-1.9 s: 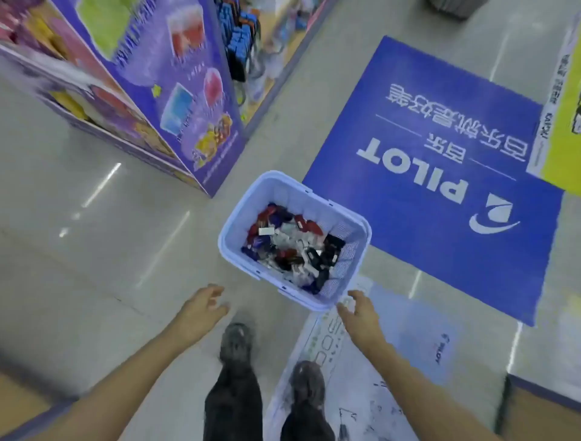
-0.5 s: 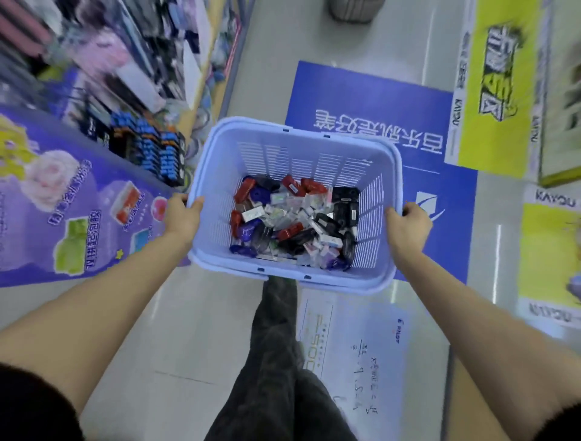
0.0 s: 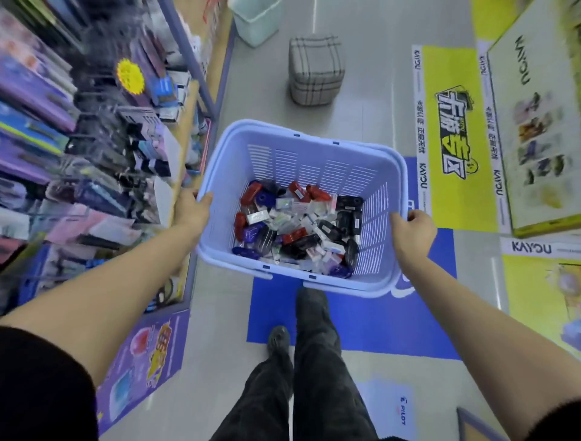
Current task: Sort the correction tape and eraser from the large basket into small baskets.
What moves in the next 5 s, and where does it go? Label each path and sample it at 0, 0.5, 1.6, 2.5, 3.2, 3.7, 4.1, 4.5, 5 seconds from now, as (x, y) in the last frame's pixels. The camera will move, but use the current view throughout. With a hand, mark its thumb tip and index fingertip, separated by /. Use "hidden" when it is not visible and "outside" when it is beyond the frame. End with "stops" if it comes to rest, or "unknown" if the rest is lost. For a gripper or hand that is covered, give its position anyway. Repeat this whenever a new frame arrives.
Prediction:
large lavender basket: (301, 208) (315, 47) outside (259, 19) (254, 52) (249, 16) (250, 39) (253, 51) (250, 42)
left hand: (209, 188)/(206, 196) (231, 44)/(227, 57) outside (254, 53)/(261, 56) (251, 85)/(257, 80) (248, 17)/(250, 25) (236, 57)/(230, 71) (235, 71)/(229, 81) (225, 64)/(223, 69)
right hand: (395, 217)/(403, 227) (395, 51)/(401, 56) outside outside (256, 27)/(259, 26) (262, 6)/(263, 9) (253, 14)/(250, 14) (259, 23)/(248, 24) (254, 13)/(250, 13)

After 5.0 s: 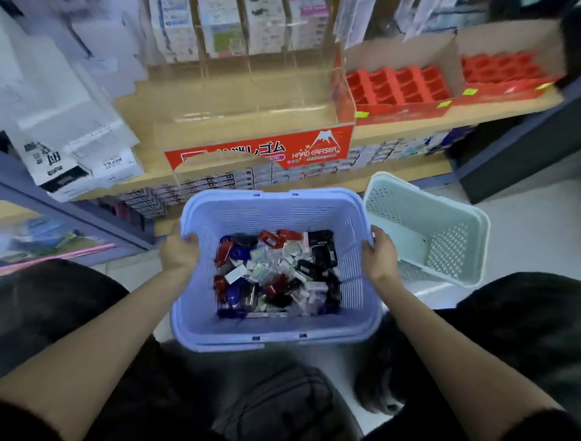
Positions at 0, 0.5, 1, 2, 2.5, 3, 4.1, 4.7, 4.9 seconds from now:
large lavender basket: (276, 269) (294, 262) (296, 250) stops
small mint green basket: (427, 231) (427, 231) (436, 223) (422, 232) stops
red correction tape: (276, 286) (276, 286) (276, 286) (276, 286) (276, 286) (290, 272) (391, 231) (408, 220) (408, 220)
pair of black correction tapes: hidden hidden hidden (328, 251) (321, 253) (328, 256) (413, 251) (413, 243) hidden
left hand: (188, 235)/(186, 234) (222, 224)/(202, 217) (387, 195)/(381, 181) (270, 264)/(261, 251) (310, 289)/(295, 264) (291, 271)/(288, 261) (392, 231)/(387, 221) (389, 206)/(393, 202) (313, 247)/(318, 240)
right hand: (368, 244)/(368, 231) (377, 225)/(382, 216) (428, 264)/(429, 257) (324, 258)/(327, 240) (326, 262)/(320, 245) (336, 264)/(333, 249) (412, 255)/(417, 256) (439, 220)/(438, 212) (400, 229)/(395, 224)

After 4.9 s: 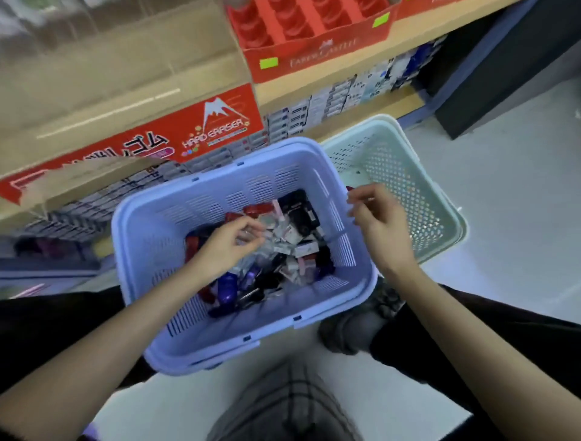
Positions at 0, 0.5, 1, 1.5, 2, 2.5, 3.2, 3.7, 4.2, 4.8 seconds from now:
bunch of blue and black correction tapes: (231, 289) (242, 288) (245, 288) (247, 281) (245, 269) (316, 191) (369, 197) (370, 203) hidden hidden
bunch of smoky black correction tapes: hidden (261, 281) (264, 283) (268, 279) (281, 277) (382, 216) (382, 217) (373, 220) stops
pair of red correction tapes: (248, 215) (248, 215) (248, 215) (248, 215) (248, 215) (248, 215) (248, 215) (248, 215) (248, 215) (239, 221)
left hand: (262, 242)/(265, 233) (248, 312)/(238, 273) (254, 304)/(245, 275) (258, 295)/(248, 267) (255, 282)/(242, 264) (329, 210)/(317, 192) (374, 202)/(358, 178) (310, 184)/(314, 178) (228, 239)/(223, 215) (220, 238)/(213, 231)
right hand: (354, 204)/(346, 200) (265, 284)/(260, 261) (269, 287)/(265, 264) (276, 282)/(274, 274) (269, 265)/(272, 267) (395, 200)/(382, 207) (390, 220)/(386, 220) (394, 186)/(385, 181) (276, 229)/(276, 215) (237, 230)/(241, 213)

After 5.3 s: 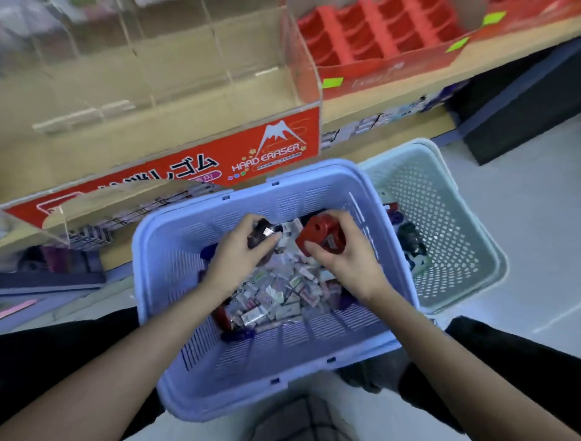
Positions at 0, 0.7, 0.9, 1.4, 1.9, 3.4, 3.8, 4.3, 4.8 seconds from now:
pair of red correction tapes: (320, 235) (415, 247) (417, 250) (417, 250) hidden hidden hidden hidden hidden
red correction tape: hidden hidden hidden hidden hidden (347, 222) (416, 220) hidden hidden
pair of blue correction tapes: (222, 261) (222, 261) (222, 261) (222, 261) (220, 256) (435, 219) (438, 245) (400, 217) (400, 217)
left hand: (279, 234)/(269, 224) (408, 218)/(402, 193) (423, 201)/(420, 180) (220, 270)/(214, 255) (223, 277)/(215, 269) (356, 213)/(347, 197) (418, 224)/(418, 203) (295, 218)/(298, 214) (317, 233)/(320, 208)
right hand: (304, 244)/(316, 218) (420, 245)/(421, 243) (441, 227)/(439, 221) (281, 256)/(275, 249) (236, 268)/(231, 245) (410, 238)/(436, 206) (427, 262)/(446, 241) (437, 218)/(428, 212) (330, 253)/(336, 234)

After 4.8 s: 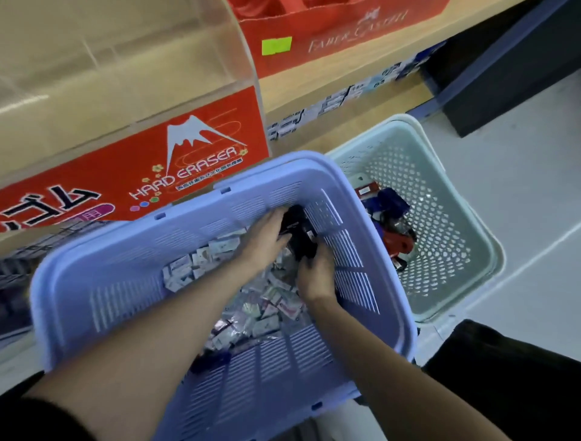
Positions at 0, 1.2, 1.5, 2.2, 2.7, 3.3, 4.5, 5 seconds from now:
black correction tape: (292, 219) (234, 262) (229, 267) (305, 231) (395, 207) hidden hidden hidden
bunch of black correction tapes: (305, 243) (290, 246) (285, 245) (400, 249) (420, 234) hidden hidden hidden
pair of red and gray correction tapes: (185, 344) (185, 344) (185, 344) (185, 344) (185, 344) (185, 344) (185, 347) (419, 233)
left hand: (290, 235)/(291, 205) (241, 264)/(237, 253) (232, 266)/(225, 254) (316, 230)/(318, 222) (404, 215)/(402, 185) (186, 318)/(191, 314) (101, 345)/(29, 311) (220, 358)/(222, 354)
right hand: (307, 259)/(313, 234) (275, 254)/(309, 238) (271, 255)/(295, 237) (395, 258)/(405, 216) (414, 238)/(424, 231) (353, 283)/(339, 282) (173, 349)/(184, 332) (419, 232)/(428, 214)

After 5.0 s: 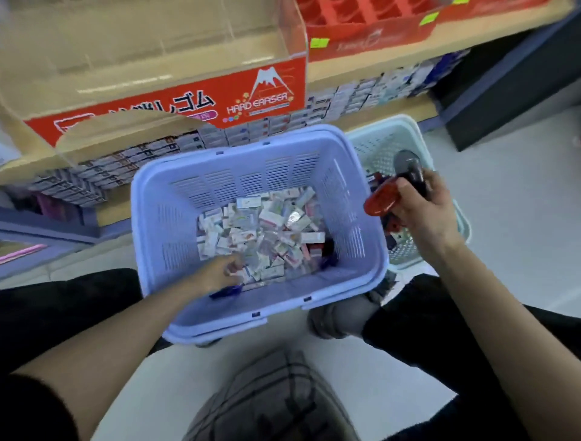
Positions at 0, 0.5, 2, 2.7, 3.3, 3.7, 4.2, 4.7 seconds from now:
blue correction tape: (226, 292) (236, 286) (386, 199) hidden hidden hidden hidden hidden
blue-purple correction tape: (329, 261) (329, 261) (320, 261) (270, 239) (267, 230) (364, 164) (371, 172) (371, 172)
red correction tape: (314, 251) (314, 251) hidden (309, 251) (363, 222) (407, 199) (403, 212) (403, 212)
left hand: (236, 280)/(239, 275) (238, 284)/(235, 282) (323, 266)/(326, 252) (270, 252)/(271, 236) (270, 237)/(268, 226) (376, 171)/(371, 150) (306, 218)/(303, 213) (293, 235)/(295, 220)
right hand: (396, 180)/(404, 173) (390, 203)/(393, 197) (402, 207)/(397, 199) (314, 243)/(306, 248) (304, 234)/(317, 224) (421, 171)/(435, 173) (365, 209)/(352, 206) (330, 241)/(323, 233)

